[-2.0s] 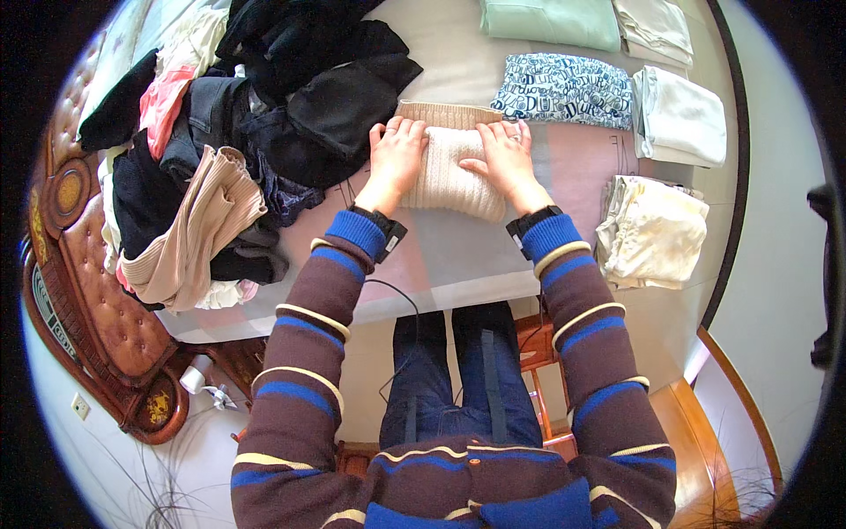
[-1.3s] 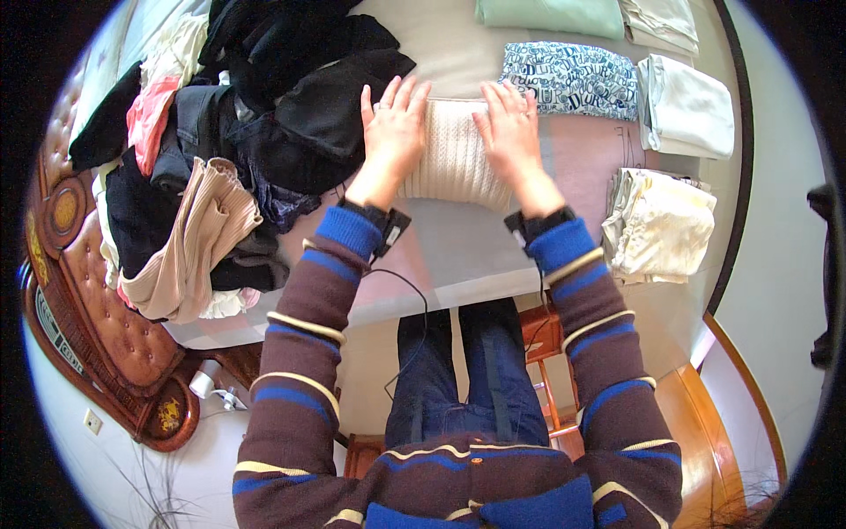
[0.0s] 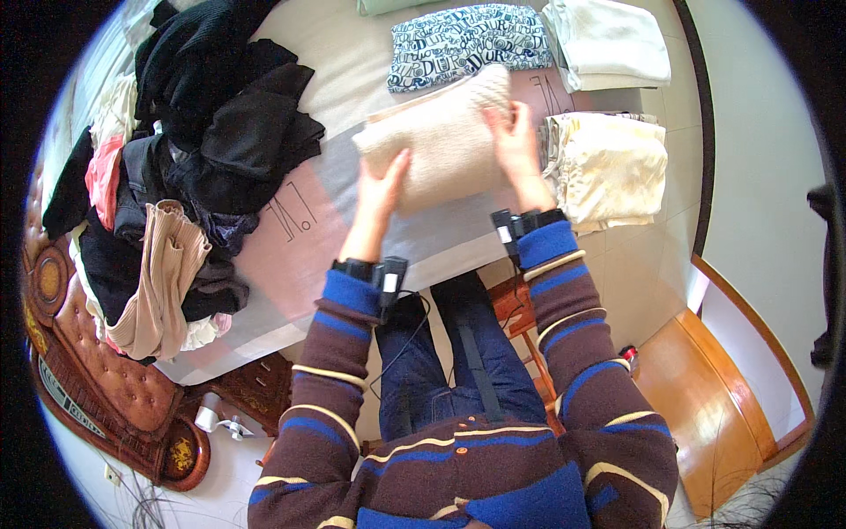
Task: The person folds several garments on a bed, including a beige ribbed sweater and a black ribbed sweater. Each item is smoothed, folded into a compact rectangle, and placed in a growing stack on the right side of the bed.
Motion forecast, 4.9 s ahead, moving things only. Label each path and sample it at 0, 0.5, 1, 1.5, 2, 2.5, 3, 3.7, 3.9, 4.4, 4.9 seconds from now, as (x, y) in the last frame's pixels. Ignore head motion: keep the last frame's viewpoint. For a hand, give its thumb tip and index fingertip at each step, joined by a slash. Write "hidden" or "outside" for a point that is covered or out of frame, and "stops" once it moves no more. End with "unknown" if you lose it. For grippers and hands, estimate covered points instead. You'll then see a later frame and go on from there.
cream cable-knit sweater: (439, 143) (479, 117) (477, 123) (492, 122) stops
beige ribbed sweater: (161, 280) (161, 280) (161, 280) (161, 280) (169, 281) (175, 347) (215, 387) (208, 410) (194, 411) (182, 454) (202, 446)
left hand: (407, 155)/(392, 142) (476, 149)/(468, 112) (470, 137)/(464, 97) (270, 281)/(251, 268) (146, 303)/(146, 316) (234, 416)/(198, 379) (175, 385)/(163, 330) (172, 500)/(161, 486) (153, 478)/(143, 459) outside/(170, 508) (190, 503)/(165, 489)
right hand: (484, 110)/(503, 104) (492, 115)/(513, 86) (482, 110)/(509, 81) (477, 192)/(472, 178) (317, 307)/(315, 290) (180, 389)/(163, 354) (226, 509)/(199, 482) (319, 427)/(311, 404) (275, 462)/(266, 439) (174, 523)/(160, 504) (218, 508)/(184, 492)

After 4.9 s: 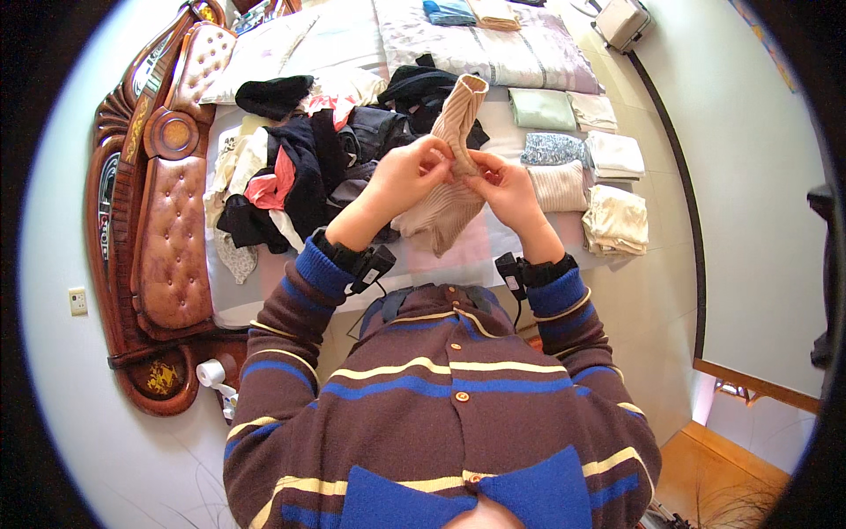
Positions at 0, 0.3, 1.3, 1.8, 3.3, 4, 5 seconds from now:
beige ribbed sweater: (449, 179) (459, 180) (490, 203) (478, 201) (463, 191) (455, 184) (459, 208)
left hand: (446, 166)/(444, 147) (465, 162)/(456, 134) (424, 180)/(436, 163) (409, 140)/(424, 148) (422, 164)/(415, 152) (429, 145)/(423, 128) (414, 191)/(425, 172)
right hand: (463, 180)/(460, 155) (470, 181)/(465, 161) (555, 174)/(545, 165) (558, 171)/(547, 168) (525, 180)/(536, 172) (511, 160)/(521, 155) (510, 203)/(507, 186)

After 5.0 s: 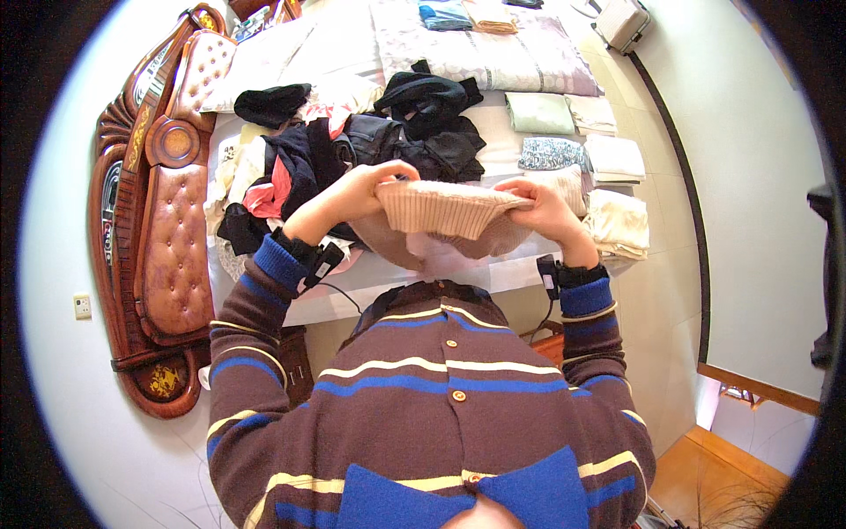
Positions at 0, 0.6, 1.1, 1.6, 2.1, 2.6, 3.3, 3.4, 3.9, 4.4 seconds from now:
beige ribbed sweater: (447, 218) (440, 183) (447, 172) (444, 207) (397, 151) (348, 133) (359, 172) (351, 175) (314, 153) (315, 171)
left hand: (400, 202)/(411, 182) (437, 141)/(445, 155) (456, 161)/(426, 80) (466, 169)/(454, 152) (448, 111)/(433, 90) (342, 55)/(329, 40) (303, 118)/(294, 106) (312, 123)/(307, 105) (260, 89)/(270, 65) (250, 109)/(256, 83)
right hand: (497, 213)/(494, 195) (460, 164)/(459, 153) (459, 175)/(458, 129) (479, 205)/(488, 184) (454, 221)/(460, 203) (437, 203)/(444, 189) (496, 226)/(494, 224) (484, 229)/(482, 224) (441, 224)/(438, 213) (473, 219)/(475, 211)

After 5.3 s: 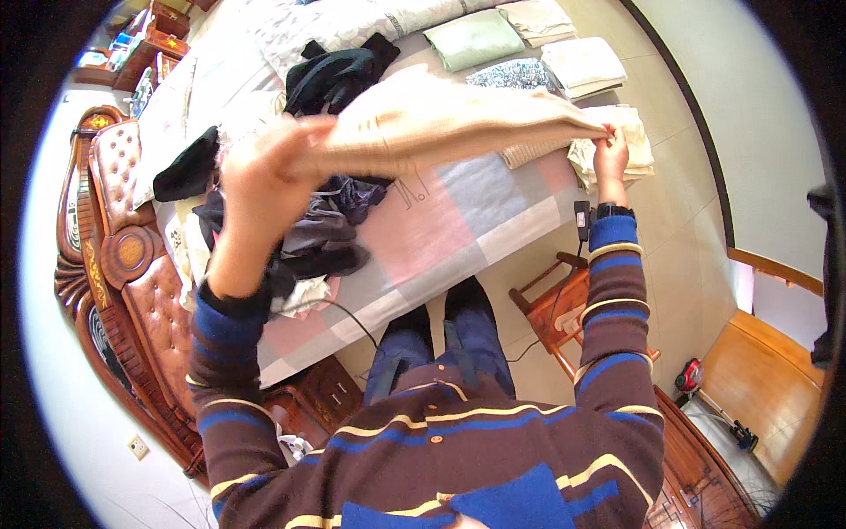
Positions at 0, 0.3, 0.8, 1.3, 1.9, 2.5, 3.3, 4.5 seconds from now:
beige ribbed sweater: (423, 122) (427, 198) (432, 209) (433, 196) (437, 186) (429, 199) (433, 217) (431, 199)
left hand: (321, 164)/(328, 135) (405, 265)/(414, 257) (419, 266)/(408, 247) (419, 166)/(410, 169) (426, 125)/(418, 127) (395, 224)/(387, 214) (401, 295)/(396, 285) (466, 239)/(455, 216)
right hand: (598, 136)/(598, 127) (564, 181)/(568, 178) (543, 201)/(546, 191) (438, 161)/(462, 151) (449, 120)/(467, 122) (456, 219)/(460, 202) (408, 283)/(406, 249) (469, 206)/(487, 189)

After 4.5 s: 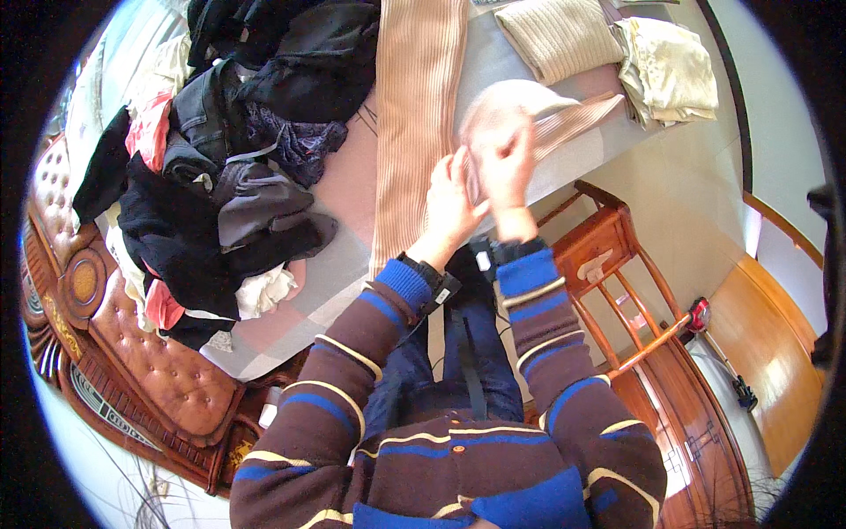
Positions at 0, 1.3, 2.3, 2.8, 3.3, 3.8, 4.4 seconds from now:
beige ribbed sweater: (420, 132) (400, 148) (391, 155) (396, 164) (395, 158) (390, 150) (400, 138)
left hand: (478, 190)/(460, 155) (349, 243)/(342, 233) (327, 215)/(328, 204) (297, 211)/(298, 208) (307, 203)/(306, 204) (326, 140)/(328, 129) (422, 29)/(409, 24)
right hand: (483, 142)/(510, 115) (471, 226)/(475, 218) (418, 234)/(405, 220) (448, 197)/(442, 174) (385, 239)/(367, 202) (423, 190)/(436, 158) (448, 182)/(465, 171)

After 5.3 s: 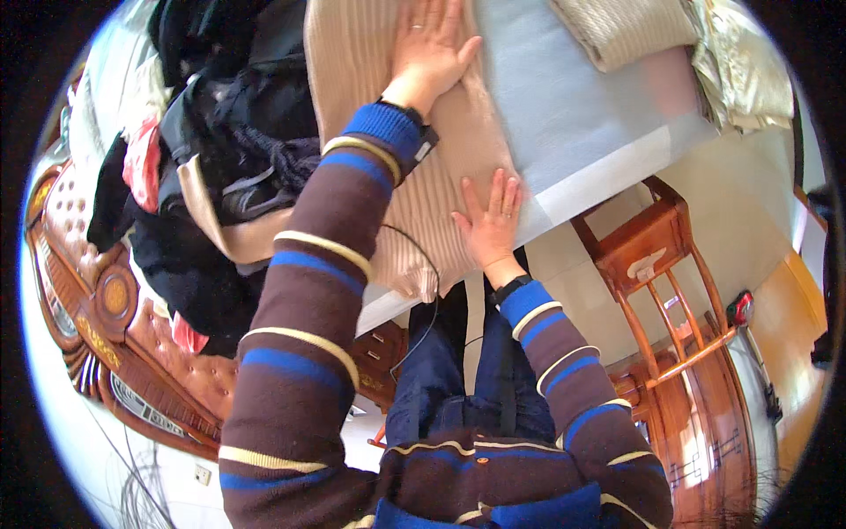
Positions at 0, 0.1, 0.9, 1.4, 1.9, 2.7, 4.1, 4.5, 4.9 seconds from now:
beige ribbed sweater: (430, 152) (434, 150) (455, 145) (444, 144) (445, 134) (436, 134) (450, 127) (446, 131) (449, 116)
navy patterned garment: (271, 152) (271, 152) (271, 152) (271, 152) (271, 152) (271, 152) (277, 126) (92, 118) (125, 98)
left hand: (471, 38)/outside (475, 35)/outside (232, 217)/(228, 217) (314, 103)/(310, 108) (386, 21)/(349, 5) (325, 72)/(283, 41) (279, 136)/(281, 120) (149, 91)/(102, 102) (383, 65)/(367, 53)
right hand: (456, 215)/(466, 179) (457, 213)/(467, 176) (533, 230)/(555, 222) (386, 277)/(412, 247) (418, 261)/(430, 253) (507, 181)/(524, 158) (480, 82)/(508, 43) (475, 83)/(505, 42) (473, 25)/(486, 12)

